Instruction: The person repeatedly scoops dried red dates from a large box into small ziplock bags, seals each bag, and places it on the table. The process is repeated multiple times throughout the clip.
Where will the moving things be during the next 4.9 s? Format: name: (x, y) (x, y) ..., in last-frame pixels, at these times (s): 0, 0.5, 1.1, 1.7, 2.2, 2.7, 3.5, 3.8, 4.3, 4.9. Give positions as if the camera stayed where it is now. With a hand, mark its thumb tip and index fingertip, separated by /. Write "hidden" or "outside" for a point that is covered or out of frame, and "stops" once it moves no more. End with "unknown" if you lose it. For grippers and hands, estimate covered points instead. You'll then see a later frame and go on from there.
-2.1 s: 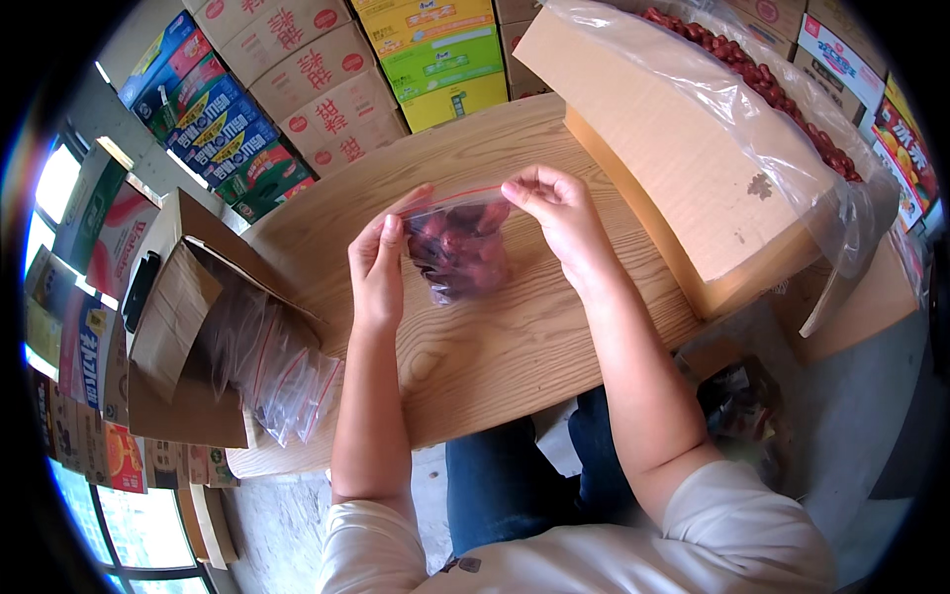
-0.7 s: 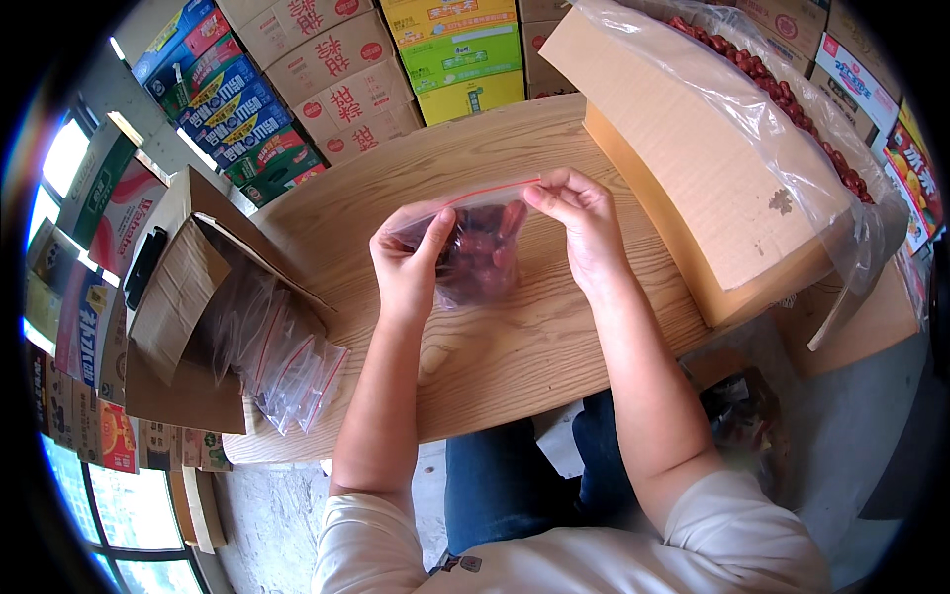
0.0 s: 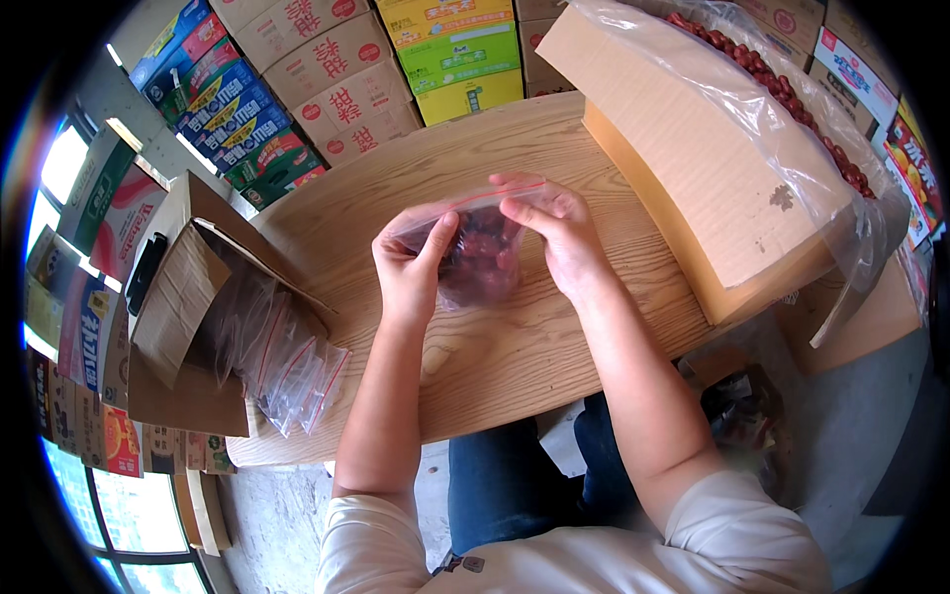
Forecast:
ziplock bag full of red dates: (477, 252) (479, 254) (474, 249) (476, 250) (479, 251) (480, 255) (481, 252) (476, 248) (472, 242) (477, 232)
left hand: (450, 215)/(454, 212) (453, 218)/(456, 213) (407, 214)/(402, 212) (422, 211)/(423, 209) (441, 215)/(440, 218) (452, 215)/(451, 218) (459, 220)/(455, 220) (427, 213)/(427, 217) (398, 204)/(398, 218) (472, 224)/(468, 214)
right hand: (506, 201)/(501, 191) (488, 202)/(483, 185) (492, 199)/(492, 196) (495, 199)/(491, 194) (483, 209)/(482, 201) (475, 218)/(475, 210) (500, 200)/(502, 187) (503, 196)/(509, 193) (491, 228)/(493, 188) (473, 236)/(501, 194)

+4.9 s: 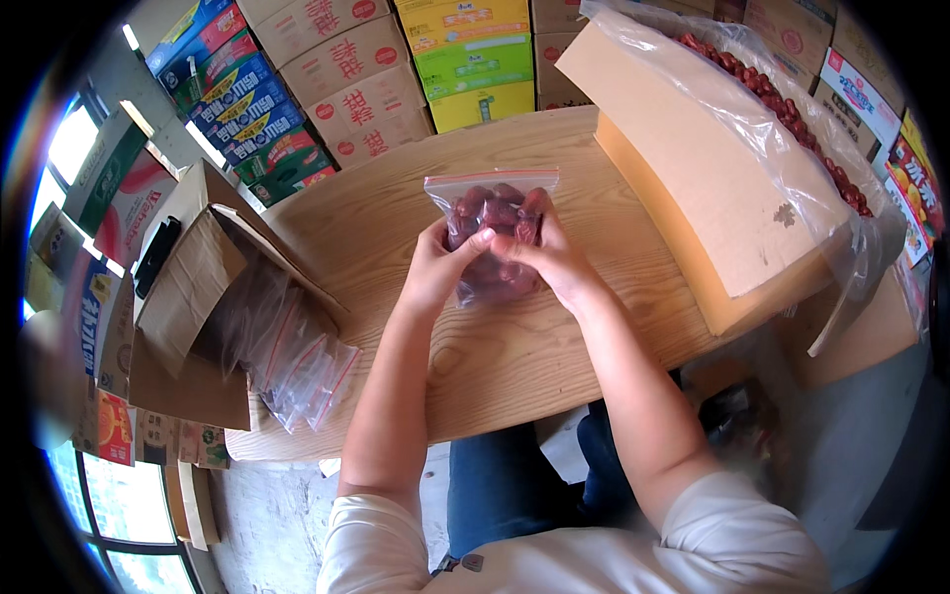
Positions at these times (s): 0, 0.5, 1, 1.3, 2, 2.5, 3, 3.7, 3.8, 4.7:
ziplock bag full of red dates: (494, 238) (506, 234) (522, 180) (556, 127) (559, 119) stops
clear ziplock bag with red strip: hidden hidden hidden hidden hidden hidden hidden (464, 150) (541, 158) (617, 166)
left hand: (490, 230)/(485, 221) (419, 211)/(430, 206) (420, 219)/(432, 207) (429, 229)/(440, 218) (466, 236)/(474, 229) (481, 232)/(477, 227) (484, 226)/(481, 222) (538, 294)/(554, 272) (534, 305)/(548, 278) (537, 164)/(547, 91)
right hand: (492, 242)/(517, 203) (504, 268)/(531, 183) (512, 182)/(511, 157) (572, 137)/(555, 121) (383, 187)/(373, 179) (355, 381)/(334, 373) (287, 294)/(277, 293) (553, 110)/(566, 116) (619, 103)/(630, 107) (678, 152)/(679, 142)

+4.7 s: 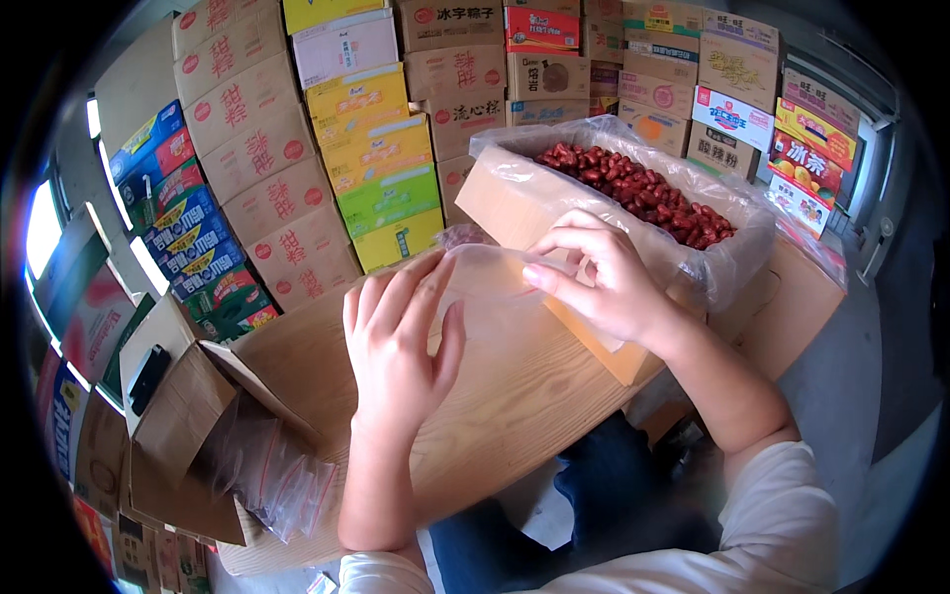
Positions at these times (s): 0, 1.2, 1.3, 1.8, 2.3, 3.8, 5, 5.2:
clear ziplock bag with red strip: (497, 294) (414, 298) (409, 300) (416, 305) (421, 309) (442, 340) (453, 337) (451, 337)
left hand: (449, 305)/(448, 259) (368, 317)/(374, 283) (363, 315)/(372, 284) (361, 315)/(378, 289) (368, 314)/(385, 292) (378, 341)/(398, 323) (393, 332)/(412, 317) (390, 335)/(408, 321)
right hand: (536, 272)/(539, 263) (552, 135)/(553, 111) (548, 141)/(548, 126) (530, 162)/(529, 158) (530, 171)/(527, 165) (669, 245)/(644, 197) (639, 238)/(612, 202) (639, 237)/(615, 201)

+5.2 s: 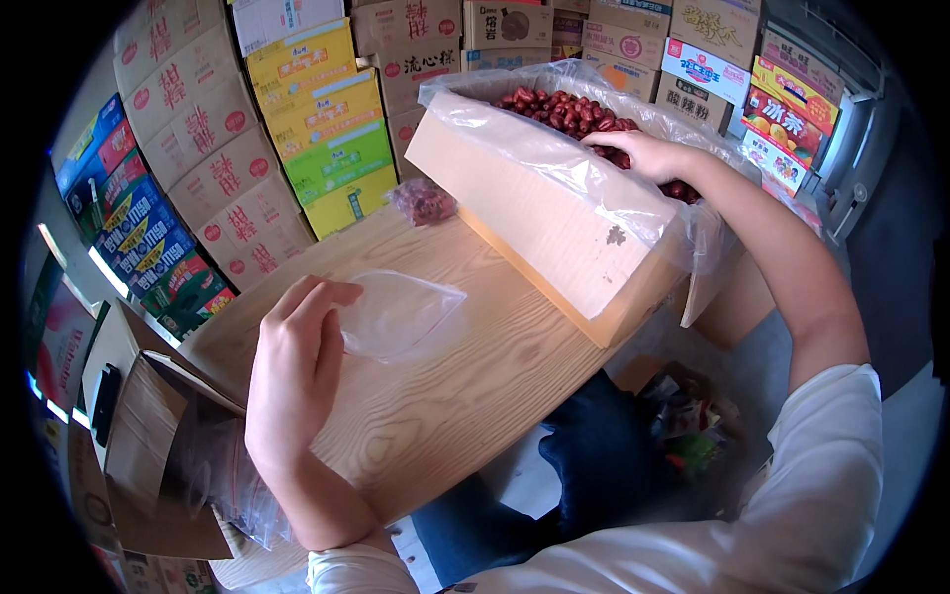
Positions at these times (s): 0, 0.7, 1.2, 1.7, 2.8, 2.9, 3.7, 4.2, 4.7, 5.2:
clear ziplock bag with red strip: (401, 316) (406, 320) (406, 317) (400, 332) (409, 330) (404, 331) (379, 319) (287, 360) (292, 355) (363, 322)
handful of dried red dates: hidden hidden hidden hidden (604, 144) (602, 142) (419, 175) (344, 263) (349, 272) (356, 286)
left hand: (329, 322)/(348, 303) (336, 317)/(354, 298) (336, 317)/(355, 299) (339, 328)/(356, 304) (355, 335)/(370, 301) (354, 335)/(368, 300) (351, 312)/(358, 282) (344, 281)/(343, 257) (344, 275)/(337, 251) (343, 278)/(335, 252)
right hand: (613, 187)/(584, 147) (607, 184)/(580, 149) (599, 175)/(571, 144) (598, 171)/(571, 143) (608, 162)/(591, 139) (608, 163)/(599, 139) (381, 128)/(389, 149) (329, 222)/(342, 231) (328, 231)/(337, 231) (325, 217)/(328, 228)

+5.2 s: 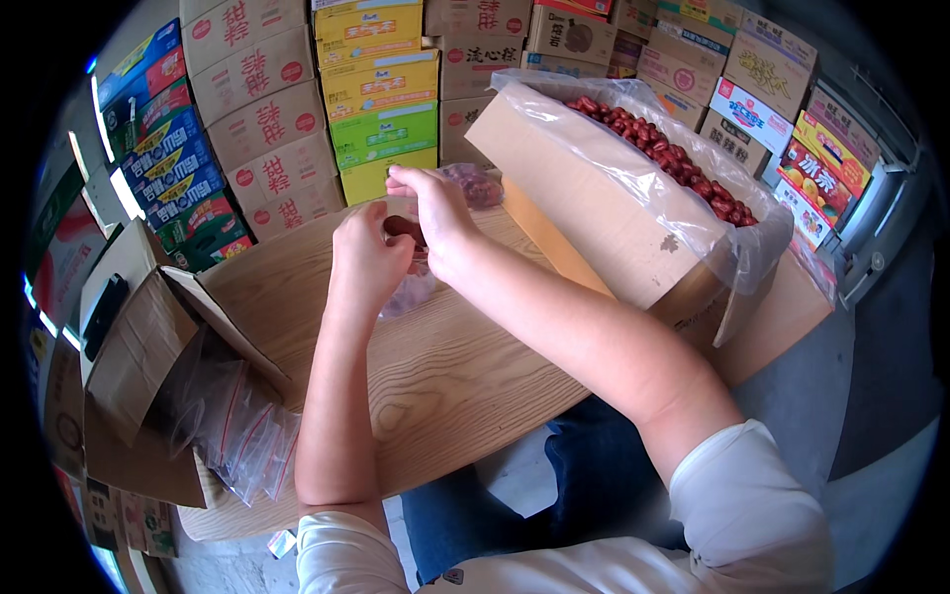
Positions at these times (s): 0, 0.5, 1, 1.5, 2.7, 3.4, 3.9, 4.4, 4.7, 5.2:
clear ziplock bag with red strip: (407, 282) (439, 292) (459, 295) (455, 297) (455, 295) (455, 294) (451, 297) (447, 295) (429, 302) (430, 300)
handful of dried red dates: (407, 245) (437, 318) (455, 323) (453, 326) (454, 323) (453, 326) (449, 326) (444, 325) (426, 317) (430, 317)
handful of dried red dates: hidden hidden hidden hidden (688, 187) (690, 183) (712, 158) (513, 213) (453, 240) (427, 231)
left hand: (397, 234)/(391, 208) (415, 267)/(427, 227) (425, 254)/(429, 236) (444, 257)/(431, 240) (449, 255)/(437, 240) (422, 267)/(433, 241) (414, 277)/(430, 249) (419, 276)/(429, 242) (422, 263)/(427, 245) (417, 253)/(421, 238)
right hand: (396, 169)/(392, 182) (582, 111)/(580, 93) (690, 187)/(701, 185) (717, 221)/(702, 196) (692, 212)/(667, 180) (690, 209)/(678, 174) (696, 153)/(697, 141) (474, 188)/(466, 190) (412, 217)/(423, 231) (412, 189)/(409, 211)

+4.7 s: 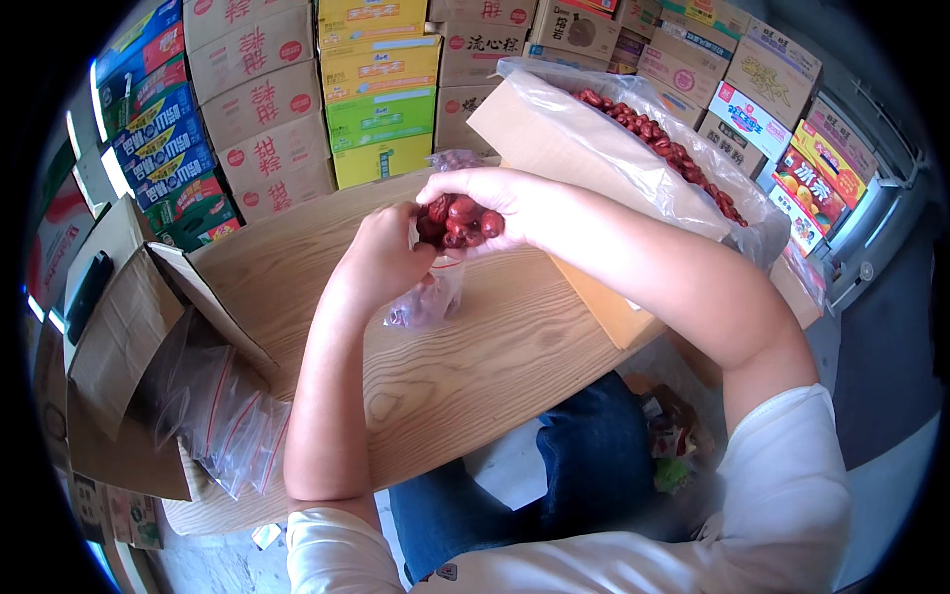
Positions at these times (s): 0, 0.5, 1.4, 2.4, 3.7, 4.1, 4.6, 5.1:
clear ziplock bag with red strip: (427, 287) (428, 285) (428, 273) (431, 268) stops
handful of dried red dates: (457, 223) (428, 214) (428, 274) (430, 268) stops
left hand: (423, 245)/(427, 228) (417, 235)/(421, 220) (409, 232)/(400, 208) (409, 249)/(407, 216) (413, 249)/(413, 223) stops
right hand: (416, 197)/(426, 212) (414, 169)/(410, 192) (407, 162)/(409, 191) (630, 147)/(643, 141) (654, 198)/(627, 143) (647, 188)/(624, 145) (660, 189)/(634, 145) (643, 179)/(625, 144)

